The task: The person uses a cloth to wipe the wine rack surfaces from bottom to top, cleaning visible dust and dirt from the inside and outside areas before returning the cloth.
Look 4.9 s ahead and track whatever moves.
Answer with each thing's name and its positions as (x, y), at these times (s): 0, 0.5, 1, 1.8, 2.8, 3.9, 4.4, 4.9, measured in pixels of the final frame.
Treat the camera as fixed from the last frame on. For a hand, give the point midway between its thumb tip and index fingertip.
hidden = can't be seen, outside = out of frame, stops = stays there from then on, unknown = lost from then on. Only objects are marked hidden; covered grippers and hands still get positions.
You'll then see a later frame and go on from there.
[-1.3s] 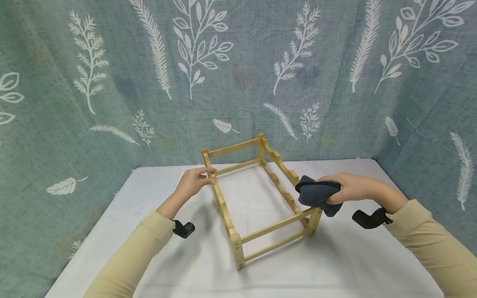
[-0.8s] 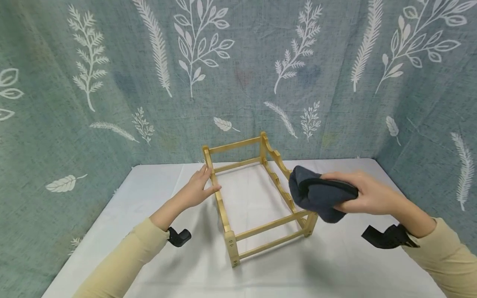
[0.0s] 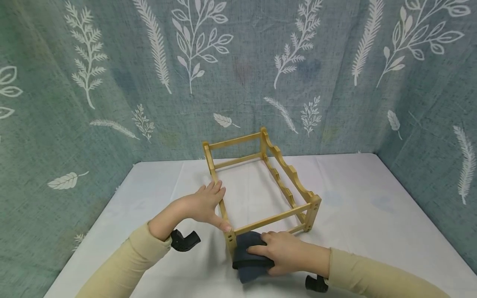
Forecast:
dark blue cloth: (253, 257) (252, 261) (289, 246) (319, 250) (250, 271) (333, 217) (328, 226) (321, 245)
left hand: (220, 206) (220, 207) (220, 206) (228, 211) (222, 206) (220, 200) (218, 196) (220, 190)
right hand: (248, 260) (249, 264) (282, 248) (308, 248) (244, 265) (328, 213) (323, 223) (314, 242)

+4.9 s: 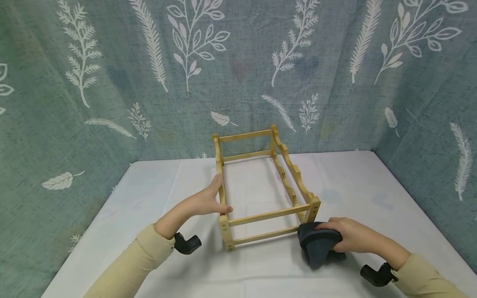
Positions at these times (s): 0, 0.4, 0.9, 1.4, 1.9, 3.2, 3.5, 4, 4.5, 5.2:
dark blue cloth: (320, 243) (317, 248) (324, 233) (310, 224) (255, 223) (305, 223) (281, 223) (233, 228) (224, 243) (222, 226)
right hand: (313, 240) (309, 245) (317, 227) (306, 219) (253, 222) (302, 223) (280, 223) (232, 229) (220, 240) (221, 223)

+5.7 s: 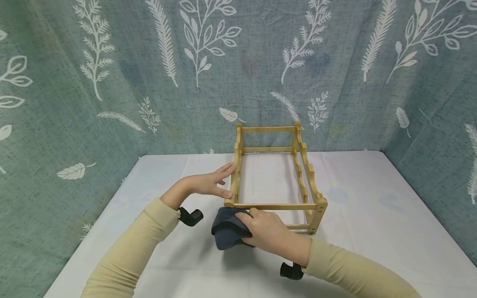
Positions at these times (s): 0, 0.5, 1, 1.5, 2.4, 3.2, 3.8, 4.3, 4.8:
wooden wine rack: (273, 177) (273, 177) (273, 177) (273, 177) (275, 180) (279, 189) stops
dark blue cloth: (231, 228) (236, 240) (250, 220) (301, 217) (303, 145) (264, 157) (253, 161) (265, 160) (277, 161)
right hand: (230, 227) (235, 238) (249, 218) (300, 215) (297, 140) (256, 153) (246, 158) (260, 156) (276, 155)

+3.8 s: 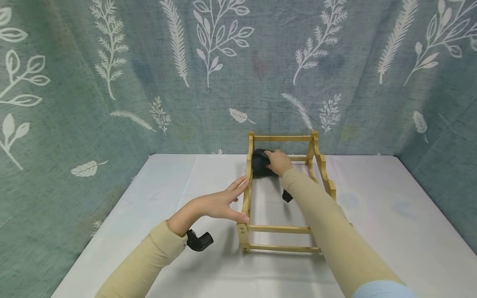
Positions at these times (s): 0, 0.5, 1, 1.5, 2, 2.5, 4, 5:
dark blue cloth: (262, 163) (274, 162) (286, 163) (277, 163) (264, 164) (281, 164) (266, 144) (262, 141)
right hand: (256, 160) (269, 158) (286, 157) (264, 161) (254, 161) (275, 159) (263, 135) (258, 134)

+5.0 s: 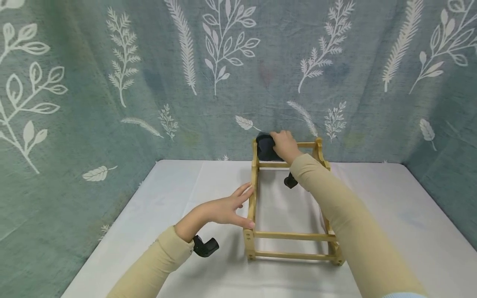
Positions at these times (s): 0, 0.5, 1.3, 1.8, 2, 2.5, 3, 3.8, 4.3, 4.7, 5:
wooden wine rack: (294, 199) (294, 201) (294, 201) (294, 201) (294, 201) (294, 201) (294, 201) (292, 199) (283, 197) (278, 196) (276, 197)
dark blue cloth: (268, 147) (302, 146) (321, 148) (323, 149) (323, 148) (323, 149) (322, 150) (322, 150) (323, 154) (320, 158) (323, 163)
left hand: (246, 203) (247, 202) (247, 202) (247, 202) (247, 202) (251, 209) (250, 209) (247, 205) (234, 195) (227, 190) (224, 189)
right hand: (264, 140) (298, 137) (315, 141) (313, 148) (315, 149) (314, 151) (311, 154) (311, 149) (314, 152) (311, 158) (314, 163)

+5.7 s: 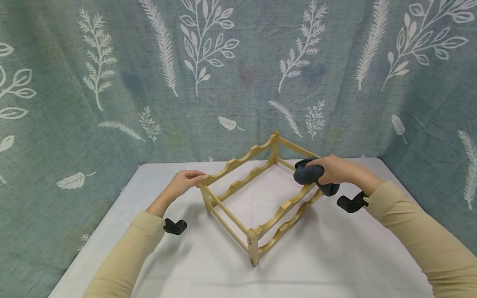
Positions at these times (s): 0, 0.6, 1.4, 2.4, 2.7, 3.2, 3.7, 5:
wooden wine rack: (263, 192) (267, 189) (267, 189) (273, 181) (272, 178) stops
dark blue cloth: (312, 174) (311, 178) (333, 160) (338, 171) (336, 172) (343, 170) (322, 221) (232, 223)
left hand: (199, 176) (200, 162) (222, 199) (214, 181) (213, 175) stops
right hand: (304, 173) (303, 177) (325, 159) (331, 174) (329, 176) (333, 175) (313, 223) (226, 222)

